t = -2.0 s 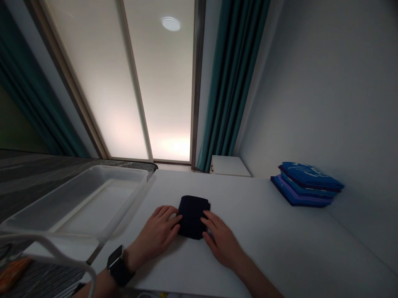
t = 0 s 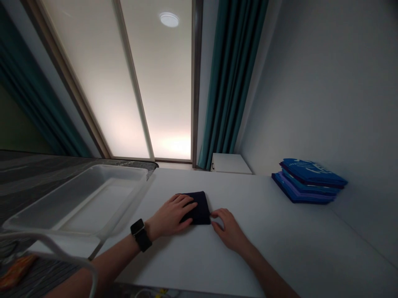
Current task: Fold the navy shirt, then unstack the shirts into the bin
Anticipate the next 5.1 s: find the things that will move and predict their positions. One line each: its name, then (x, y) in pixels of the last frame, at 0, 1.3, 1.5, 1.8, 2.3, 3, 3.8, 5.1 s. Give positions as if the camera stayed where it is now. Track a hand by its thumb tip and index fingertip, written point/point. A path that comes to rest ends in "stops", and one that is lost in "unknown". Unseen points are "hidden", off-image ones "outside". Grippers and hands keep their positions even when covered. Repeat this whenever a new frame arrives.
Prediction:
left hand: (190, 219)/(199, 206) (193, 217)/(196, 203) (189, 218)/(198, 203) (191, 215)/(197, 203) (190, 216)/(202, 206) (187, 214)/(190, 198) (189, 217)/(190, 199) (176, 224)/(192, 213)
right hand: (215, 223)/(211, 218) (208, 208)/(208, 212) (209, 208)/(208, 211) (210, 207)/(209, 209) (215, 208)/(209, 207) (205, 209)/(199, 202) (195, 202)/(193, 192) (202, 228)/(195, 218)

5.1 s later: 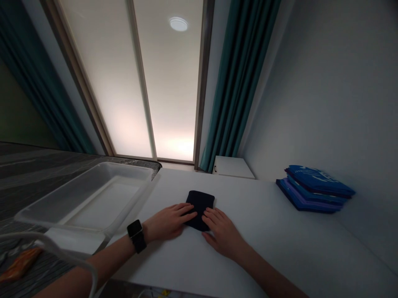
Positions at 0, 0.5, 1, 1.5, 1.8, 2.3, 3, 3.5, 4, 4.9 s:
navy shirt: (200, 209) (201, 208) (204, 201) (216, 219) (230, 220) (258, 218) (313, 186) (332, 160) (323, 165) (323, 169)
left hand: (181, 224)/(197, 215) (195, 220)/(204, 216) (197, 205)/(203, 195) (212, 200)/(210, 201) (224, 198)/(224, 203) (254, 196)/(252, 202) (310, 168)/(306, 170) (312, 156)/(321, 152) (305, 162)/(317, 159) (305, 174)/(328, 167)
right hand: (206, 231)/(200, 220) (211, 232)/(202, 217) (208, 209)/(207, 193) (215, 206)/(214, 204) (239, 213)/(232, 204) (270, 212)/(263, 206) (327, 182)/(321, 178) (344, 170)/(347, 153) (337, 179)/(323, 166) (348, 183)/(333, 170)

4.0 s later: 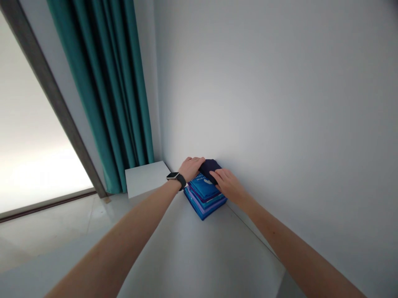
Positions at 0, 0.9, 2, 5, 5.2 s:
navy shirt: (210, 171) (209, 174) (217, 174) stops
left hand: (198, 170)/(205, 164) (199, 186)/(212, 173) (219, 177)/(221, 169) (214, 196)/(221, 179) (207, 196)/(217, 182)
right hand: (219, 182)/(209, 174) (227, 181)/(217, 172) (236, 193)/(229, 178) (232, 200)/(234, 182) unknown

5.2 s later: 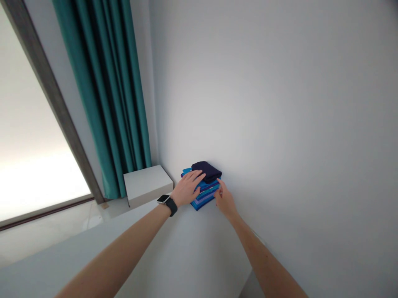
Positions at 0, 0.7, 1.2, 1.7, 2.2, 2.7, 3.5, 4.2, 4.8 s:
left hand: (198, 187)/(206, 176) (102, 260)/(110, 259) outside outside outside outside outside outside outside

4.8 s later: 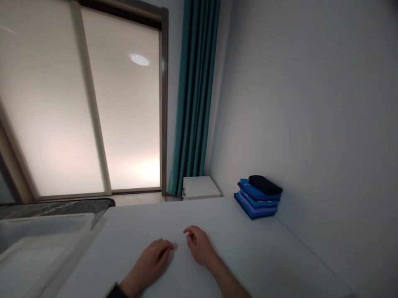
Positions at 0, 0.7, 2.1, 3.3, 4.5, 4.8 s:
navy shirt: (265, 185) (264, 183) (173, 239) (171, 261) (178, 228) (178, 243)
left hand: (169, 250)/(174, 253) (172, 252)/(173, 253) (160, 228)/(167, 223) (165, 231)/(163, 240) (128, 220)/(134, 224) (141, 224)/(140, 232)
right hand: (189, 237)/(183, 235) (261, 185)/(264, 181) (181, 241)/(179, 231) (177, 252)/(174, 232) (211, 221)/(210, 219) (204, 229)/(201, 225)

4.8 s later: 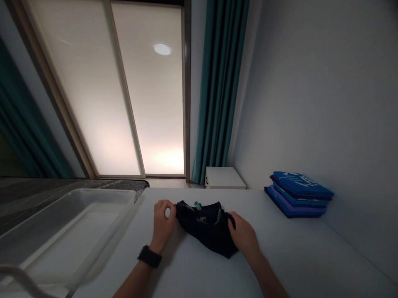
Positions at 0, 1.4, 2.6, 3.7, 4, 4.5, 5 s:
navy shirt: (207, 227) (210, 227) (200, 218) (200, 219) (199, 219) (182, 218) (75, 207)
left hand: (172, 205)/(172, 211) (192, 224)/(194, 221) (174, 207)/(170, 216) (203, 227)/(213, 219) (205, 225)/(213, 218) (177, 210)/(177, 199) (53, 199)/(54, 205)
right hand: (232, 218)/(228, 213) (231, 212)/(220, 210) (226, 188)/(215, 185) (187, 263)/(173, 252) (200, 245)/(187, 230) (212, 229)/(207, 217) (176, 246)/(164, 235)

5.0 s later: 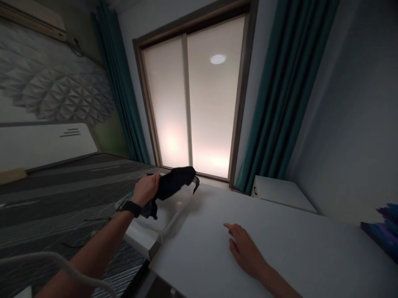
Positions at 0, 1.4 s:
navy shirt: (168, 184) (196, 194)
left hand: (160, 176)/(159, 179) (268, 247)/(271, 253)
right hand: (234, 241)/(223, 227) outside

